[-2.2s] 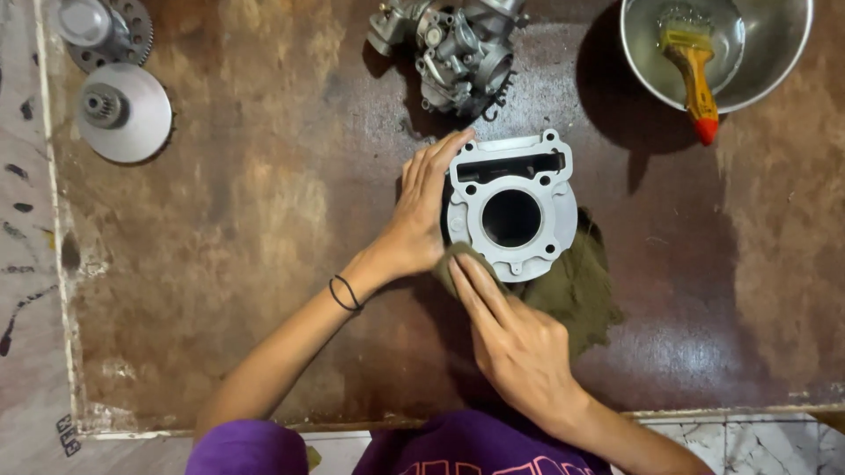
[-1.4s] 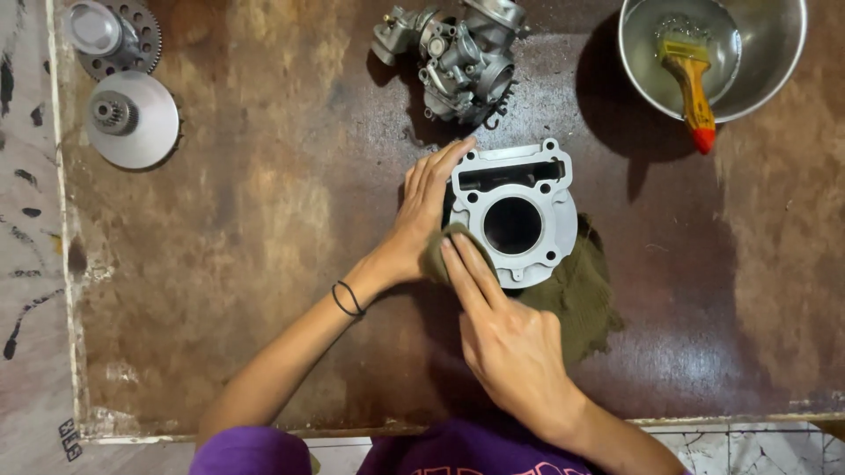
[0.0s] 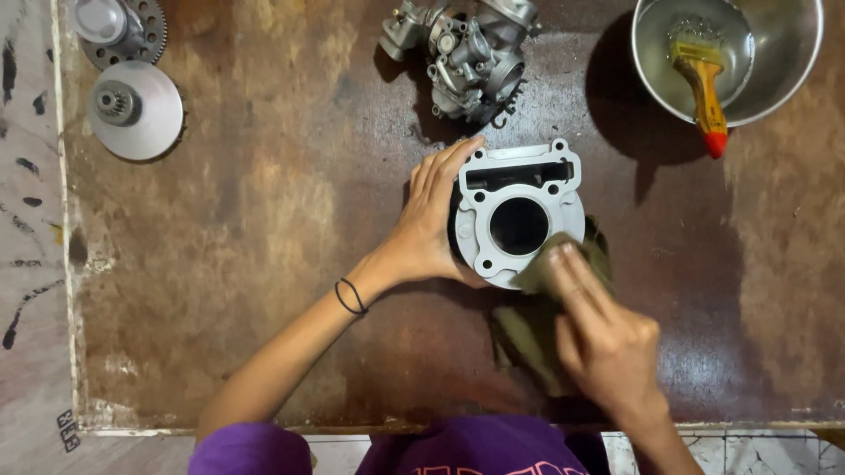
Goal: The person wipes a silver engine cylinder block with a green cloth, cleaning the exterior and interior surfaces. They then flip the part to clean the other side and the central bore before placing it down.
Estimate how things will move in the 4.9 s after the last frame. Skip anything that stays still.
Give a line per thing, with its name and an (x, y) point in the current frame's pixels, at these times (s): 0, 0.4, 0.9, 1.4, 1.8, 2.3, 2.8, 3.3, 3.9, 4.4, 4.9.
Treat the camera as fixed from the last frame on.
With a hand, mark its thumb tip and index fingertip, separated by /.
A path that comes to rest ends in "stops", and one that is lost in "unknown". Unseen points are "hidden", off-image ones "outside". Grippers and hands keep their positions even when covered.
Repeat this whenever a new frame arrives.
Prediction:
olive green cloth: (544, 303) (545, 307) (545, 290) (550, 313) (555, 341) (545, 325) (559, 337) (551, 331) (555, 330) (664, 231) (568, 234)
right hand: (571, 307)/(552, 261) (569, 291)/(535, 268) (547, 307)/(517, 244) (528, 292)/(537, 261) (498, 294)/(526, 264) (503, 243)/(518, 231) (515, 298)/(533, 258) (504, 303)/(535, 266) (507, 305)/(529, 260) (729, 254)/(677, 170) (609, 253)/(610, 197)

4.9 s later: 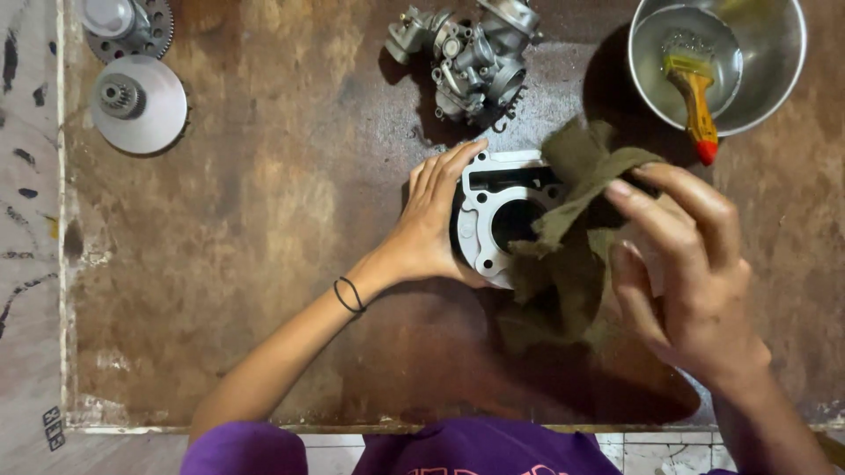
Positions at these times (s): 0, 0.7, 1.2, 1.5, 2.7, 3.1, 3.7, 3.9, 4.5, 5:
olive green cloth: (570, 231) (528, 222) (534, 212) (536, 235) (548, 218) (553, 235) (538, 210) (536, 223) (529, 223) (526, 229)
left hand: (495, 285)/(477, 142) (494, 282)/(478, 141) (493, 279)/(475, 143) (495, 282)/(477, 144) (489, 281)/(479, 145) (488, 281)/(480, 143) (488, 286)/(477, 143) (490, 275)/(475, 140) (489, 267)/(479, 144) (487, 280)/(477, 148)
right hand: (608, 250)/(613, 195) (505, 319)/(522, 238) (537, 290)/(531, 253) (519, 291)/(517, 248) (476, 278)/(511, 250) (471, 292)/(511, 245) (464, 297)/(543, 268) (465, 264)/(535, 263) (466, 297)/(530, 262) (482, 270)/(517, 247)

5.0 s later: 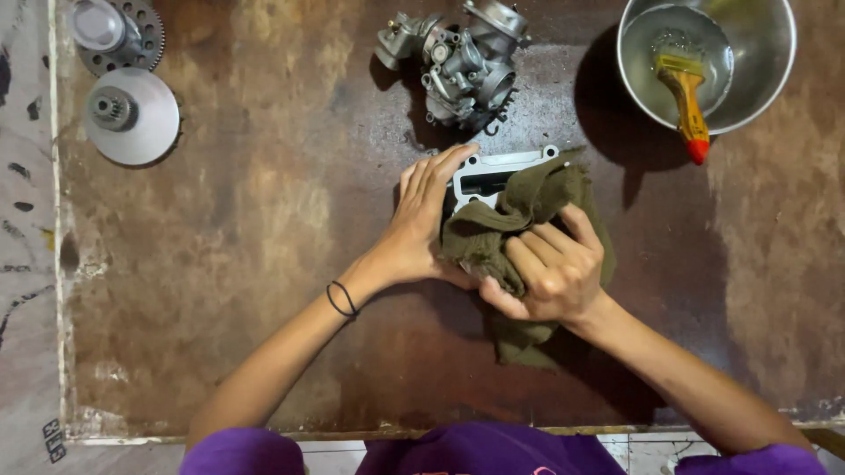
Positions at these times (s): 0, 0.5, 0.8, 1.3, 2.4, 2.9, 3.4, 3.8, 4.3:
olive green cloth: (522, 231) (529, 233) (534, 246) (559, 224) (527, 235) (520, 220) (512, 202) (519, 208) (561, 212)
right hand: (478, 272)/(513, 249) (477, 277)/(526, 259) (530, 260)/(538, 263) (546, 242)/(551, 228) (484, 234)/(531, 213) (496, 240)/(494, 209) (466, 229)/(494, 215) (491, 223)/(495, 199) (567, 199)/(556, 175)

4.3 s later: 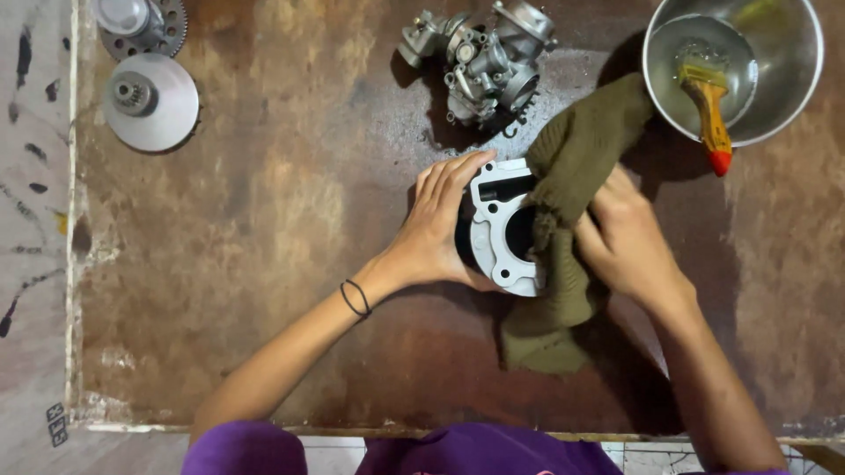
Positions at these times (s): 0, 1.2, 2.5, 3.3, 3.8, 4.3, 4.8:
olive green cloth: (570, 218) (548, 254) (547, 249) (544, 249) (541, 249) stops
left hand: (501, 286)/(486, 155) (496, 287)/(483, 155) (494, 289)/(477, 162) (492, 289)/(476, 161) (489, 290)/(468, 166) (491, 292)/(482, 164) (492, 292)/(482, 163)
right hand: (577, 205)/(567, 181) (527, 145)/(550, 164) (503, 183)/(505, 152) (489, 165)/(501, 141) (490, 172)/(506, 141) (473, 189)/(508, 146) (478, 207)/(510, 153)

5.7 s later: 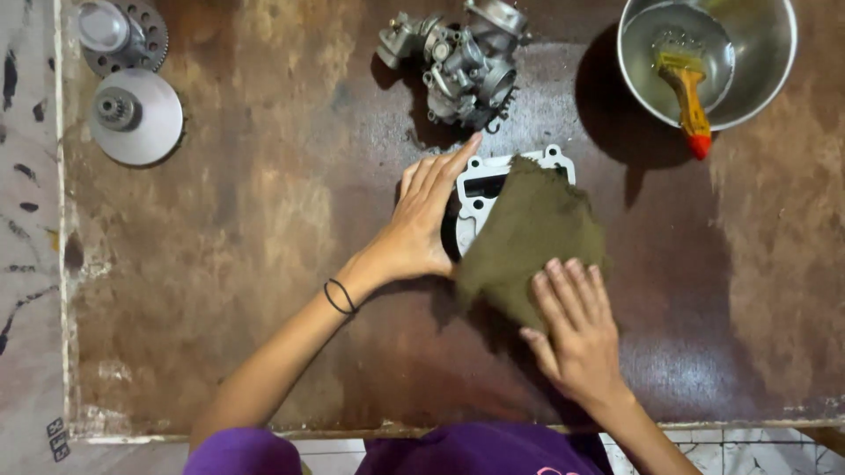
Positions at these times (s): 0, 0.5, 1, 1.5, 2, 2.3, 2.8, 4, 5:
olive green cloth: (531, 248) (580, 331) (500, 331) (470, 345) (552, 323) (591, 306) (551, 272) (536, 252) (597, 363)
left hand: (480, 270)/(473, 141) (486, 338)/(476, 279) (418, 351)/(428, 331) (413, 338)/(405, 310) (503, 383)/(496, 366) (535, 395)/(537, 345) (476, 159)/(483, 117) (450, 124)/(492, 146) (478, 371)/(469, 344)
right hand: (524, 325)/(536, 275) (627, 345)/(633, 318) (503, 385)/(498, 337) (508, 341)/(531, 298) (614, 327)/(627, 321) (636, 307)/(647, 265) (576, 214)/(582, 195) (516, 167)/(526, 133) (659, 407)/(669, 357)

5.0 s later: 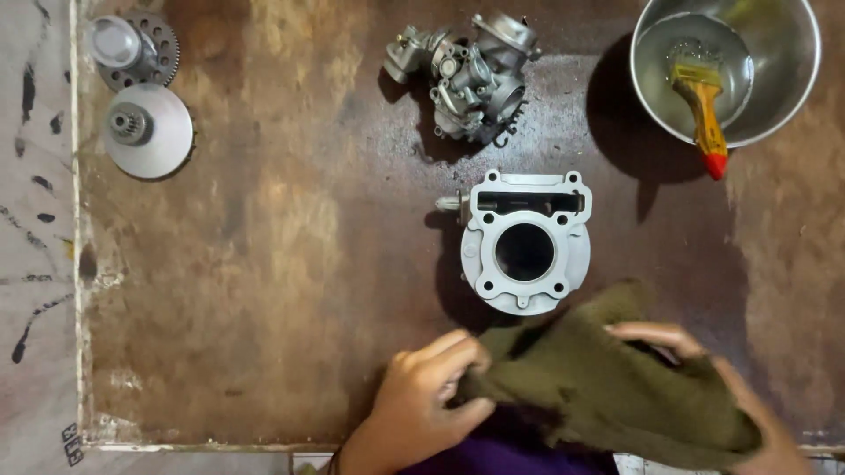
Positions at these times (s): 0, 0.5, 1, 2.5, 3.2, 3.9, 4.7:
silver engine cylinder block: (524, 243) (524, 243) (525, 228) (517, 216) (514, 206) stops
olive green cloth: (607, 380) (452, 284) (453, 264) (486, 308) (470, 317) (463, 248) (470, 293)
left hand: (483, 386)/(474, 358) (453, 307)/(426, 260) (464, 232)/(451, 196) (508, 341)/(501, 293) (470, 329)/(443, 301) (440, 230)/(429, 213) (448, 310)/(453, 280)
right hand: (673, 425)/(685, 373) (469, 402)/(471, 358) (588, 248)/(592, 205) (563, 215)/(569, 166) stops

